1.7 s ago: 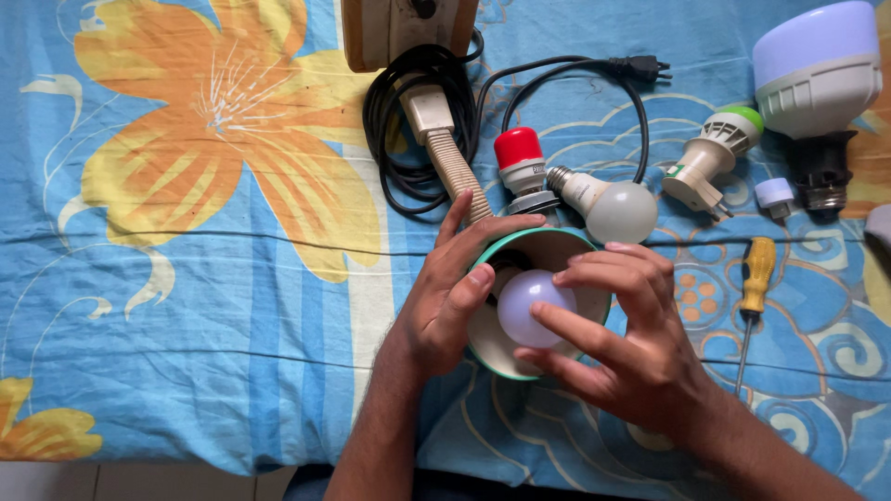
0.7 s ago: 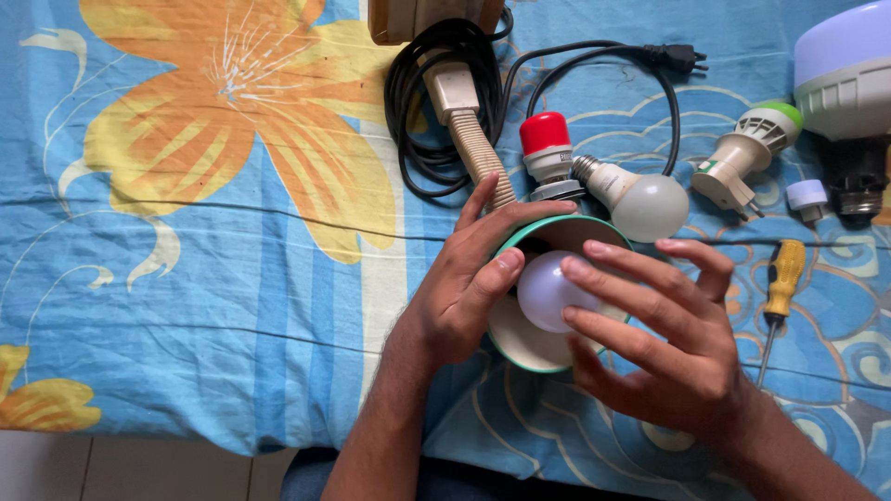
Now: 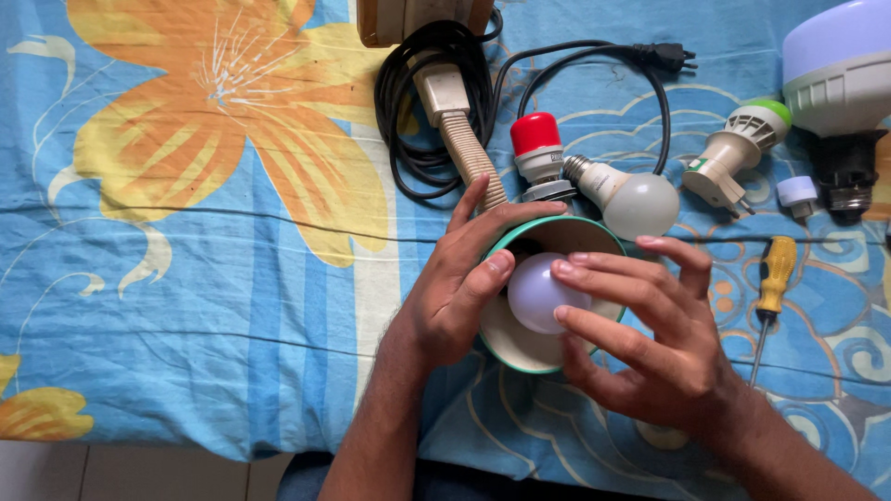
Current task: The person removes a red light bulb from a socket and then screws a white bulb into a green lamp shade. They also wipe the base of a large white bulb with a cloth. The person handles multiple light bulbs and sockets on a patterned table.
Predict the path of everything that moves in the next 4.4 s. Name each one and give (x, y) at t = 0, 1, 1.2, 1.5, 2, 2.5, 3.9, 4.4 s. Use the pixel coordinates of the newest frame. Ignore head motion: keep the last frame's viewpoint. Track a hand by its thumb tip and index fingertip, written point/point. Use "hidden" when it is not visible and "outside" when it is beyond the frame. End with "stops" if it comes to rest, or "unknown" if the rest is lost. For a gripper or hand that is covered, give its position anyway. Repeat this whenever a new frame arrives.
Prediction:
left hand: (503, 263)/(553, 214) (506, 264)/(556, 212) (506, 262)/(556, 213) (506, 262)/(557, 212) (509, 266)/(563, 236) (500, 315)/(572, 242) (536, 287)/(576, 240) (538, 289)/(574, 242)
right hand: (563, 329)/(563, 317) (569, 328)/(568, 322) (551, 340)/(568, 312) (564, 340)/(570, 317) (563, 339)/(557, 318) (550, 344)/(554, 316) (562, 341)/(560, 300) (562, 348)/(554, 298)

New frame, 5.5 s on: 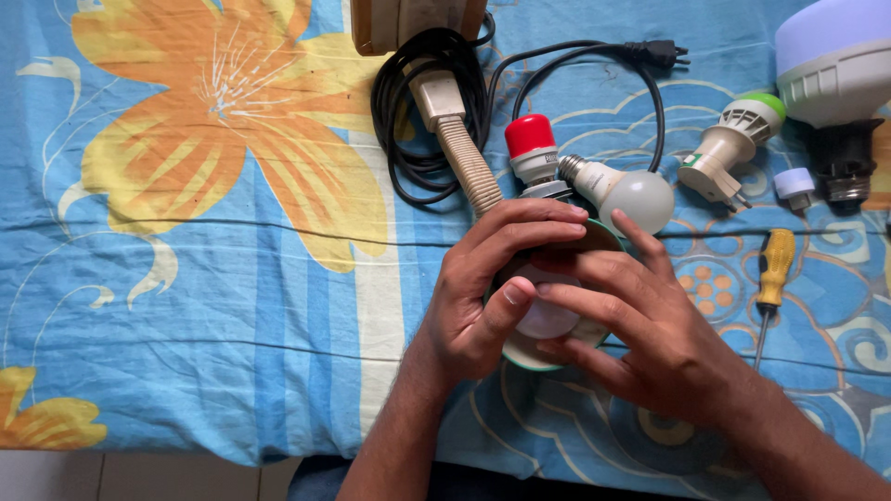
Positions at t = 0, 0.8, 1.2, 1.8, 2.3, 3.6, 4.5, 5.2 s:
gooseneck desk lamp with green shade: (480, 188) (479, 186) (476, 175) (468, 187) (404, 179) (385, 195) stops
round lavender-white bulb: (546, 298) (544, 298) (544, 295) (526, 297) (448, 314) (419, 312) stops
large white bulb with black socket adapter: (837, 89) (837, 89) (837, 89) (837, 89) (837, 89) (867, 78) outside (804, 271)
left hand: (532, 286)/(569, 238) (530, 286)/(567, 239) (476, 263)/(514, 195) (480, 209)/(473, 186) (417, 211)/(420, 185) (776, 395)/(765, 321) (712, 331)/(725, 286) (734, 344)/(715, 262)
right hand: (554, 349)/(548, 293) (561, 349)/(554, 287) (612, 289)/(628, 211) (594, 316)/(578, 237) (551, 378)/(533, 265) (822, 145)/outside (867, 142)/outside (718, 366)/(743, 268)

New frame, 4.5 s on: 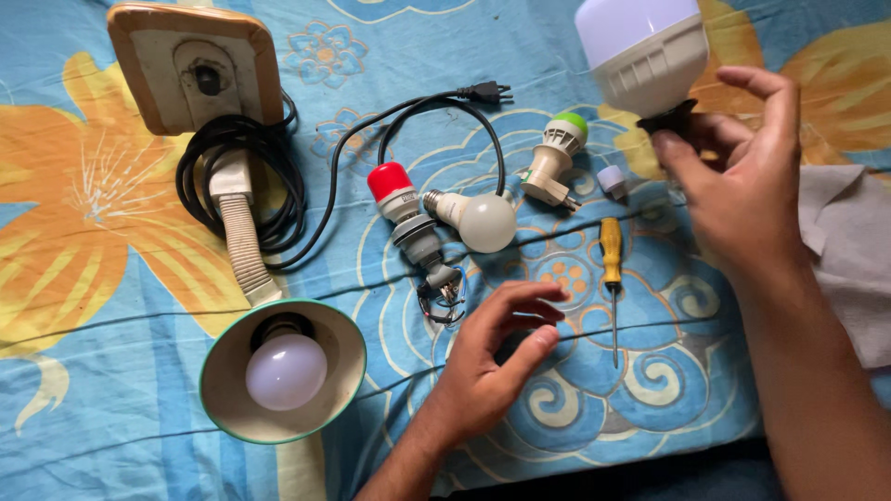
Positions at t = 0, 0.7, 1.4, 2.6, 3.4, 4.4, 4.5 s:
large white bulb with black socket adapter: (650, 67) (588, 274) (575, 284) (535, 315) (498, 310) (531, 422) (525, 442)
light grey cloth: (852, 257) (852, 257) (852, 257) (852, 257) (803, 268) (751, 287) (751, 288)
left hand: (551, 335)/(559, 290) (565, 345)/(549, 270) (579, 350)/(554, 304) (516, 360)/(508, 267) (462, 343)/(474, 266) (489, 446)/(529, 347) (499, 460)/(540, 369)
right hand: (658, 140)/(719, 77) (580, 362)/(588, 266) (569, 310)/(615, 208) (655, 259)/(680, 162) (718, 229)/(736, 182) (648, 370)/(614, 331) (629, 369)/(599, 336)

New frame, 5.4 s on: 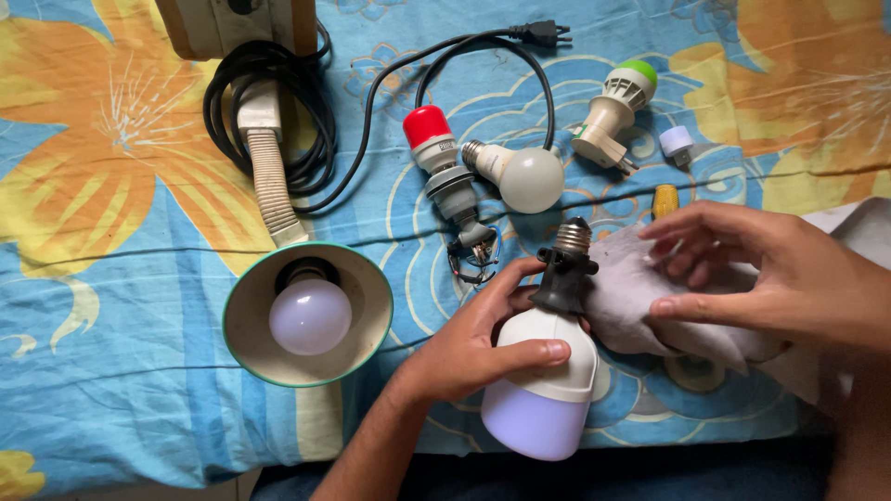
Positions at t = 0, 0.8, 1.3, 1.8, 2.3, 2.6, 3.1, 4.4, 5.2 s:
light grey cloth: (696, 313) (692, 305) (685, 305) (681, 306) (803, 293) (785, 289) (783, 290) (773, 290) (752, 282)
left hand: (557, 352)/(562, 270) (541, 302)/(565, 274) (555, 340)/(562, 259) (562, 343)/(564, 263) (561, 344)/(544, 260) (556, 335)/(540, 263) (562, 339)/(537, 234) (550, 336)/(552, 244) (554, 340)/(552, 244)
right hand: (664, 306)/(642, 234) (670, 258)/(657, 231) (642, 259)/(634, 234) (645, 253)/(641, 239) (609, 240)/(624, 231) (587, 298)/(568, 275) (596, 279)/(583, 256) (594, 280)/(576, 249) (583, 333)/(562, 306)

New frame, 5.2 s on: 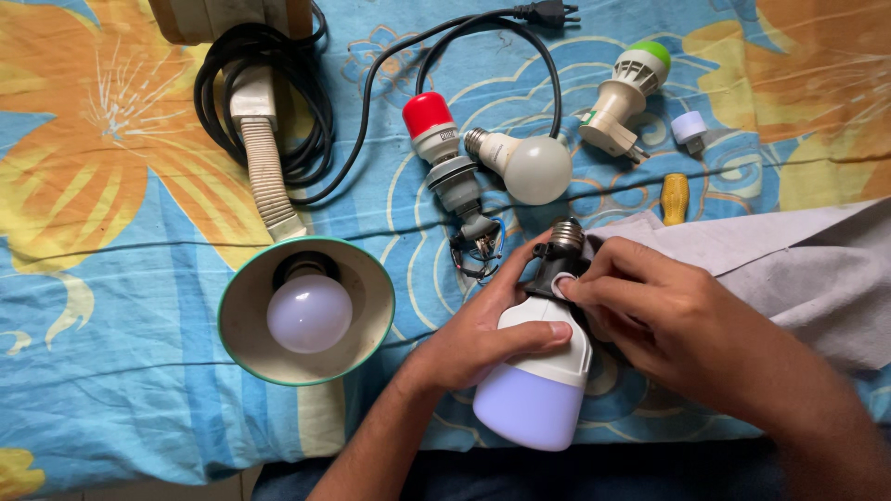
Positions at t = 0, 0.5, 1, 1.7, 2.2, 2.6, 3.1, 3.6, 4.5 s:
light grey cloth: (773, 271) (778, 261) (750, 238) (741, 250) (731, 238) (687, 241) (764, 240) (747, 250) (742, 245)
right hand: (590, 325)/(568, 297) (593, 289)/(569, 250) (609, 339)/(573, 311) (589, 290)/(572, 252) (614, 329)/(589, 314) (639, 272)/(632, 215) (595, 291)/(611, 220) (575, 294)/(604, 274) (583, 313)/(612, 296)

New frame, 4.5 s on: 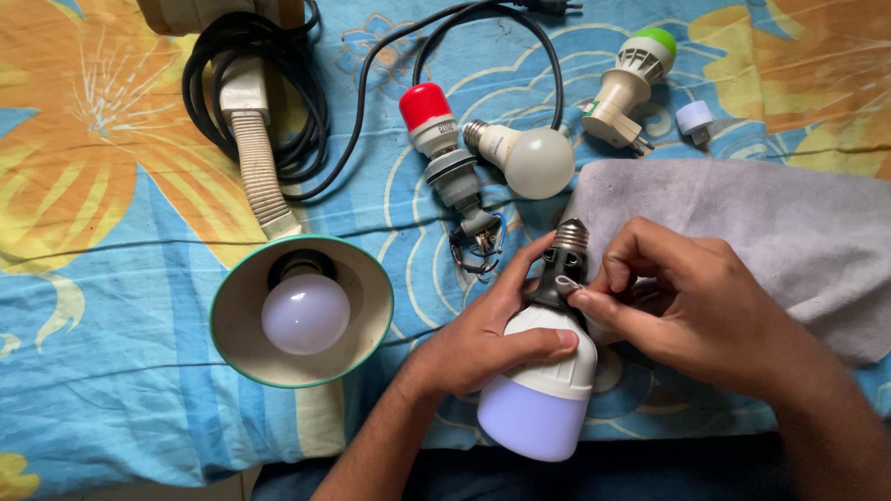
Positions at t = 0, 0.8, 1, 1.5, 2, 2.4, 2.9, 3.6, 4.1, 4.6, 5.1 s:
light grey cloth: (752, 237) (744, 237) (744, 238) (747, 239) (742, 239) (741, 239) (738, 224) (751, 240) (732, 238) (738, 227) (747, 238)
left hand: (569, 346)/(563, 236) (571, 350)/(571, 240) (565, 350)/(570, 239) (559, 337)/(564, 232) (566, 338)/(563, 229) (560, 333)/(561, 231) (564, 346)/(565, 228) (554, 325)/(558, 228) (553, 317)/(555, 230) (555, 330)/(558, 226) (549, 327)/(553, 227)
right hand: (586, 308)/(615, 291) (583, 336)/(557, 298) (595, 341)/(577, 312) (593, 298)/(600, 279) (569, 294)/(606, 289) (579, 287)/(610, 279) (599, 325)/(634, 316) (583, 272)/(584, 251) (584, 309)/(560, 275) (626, 318)/(597, 308) (583, 273)/(584, 251)

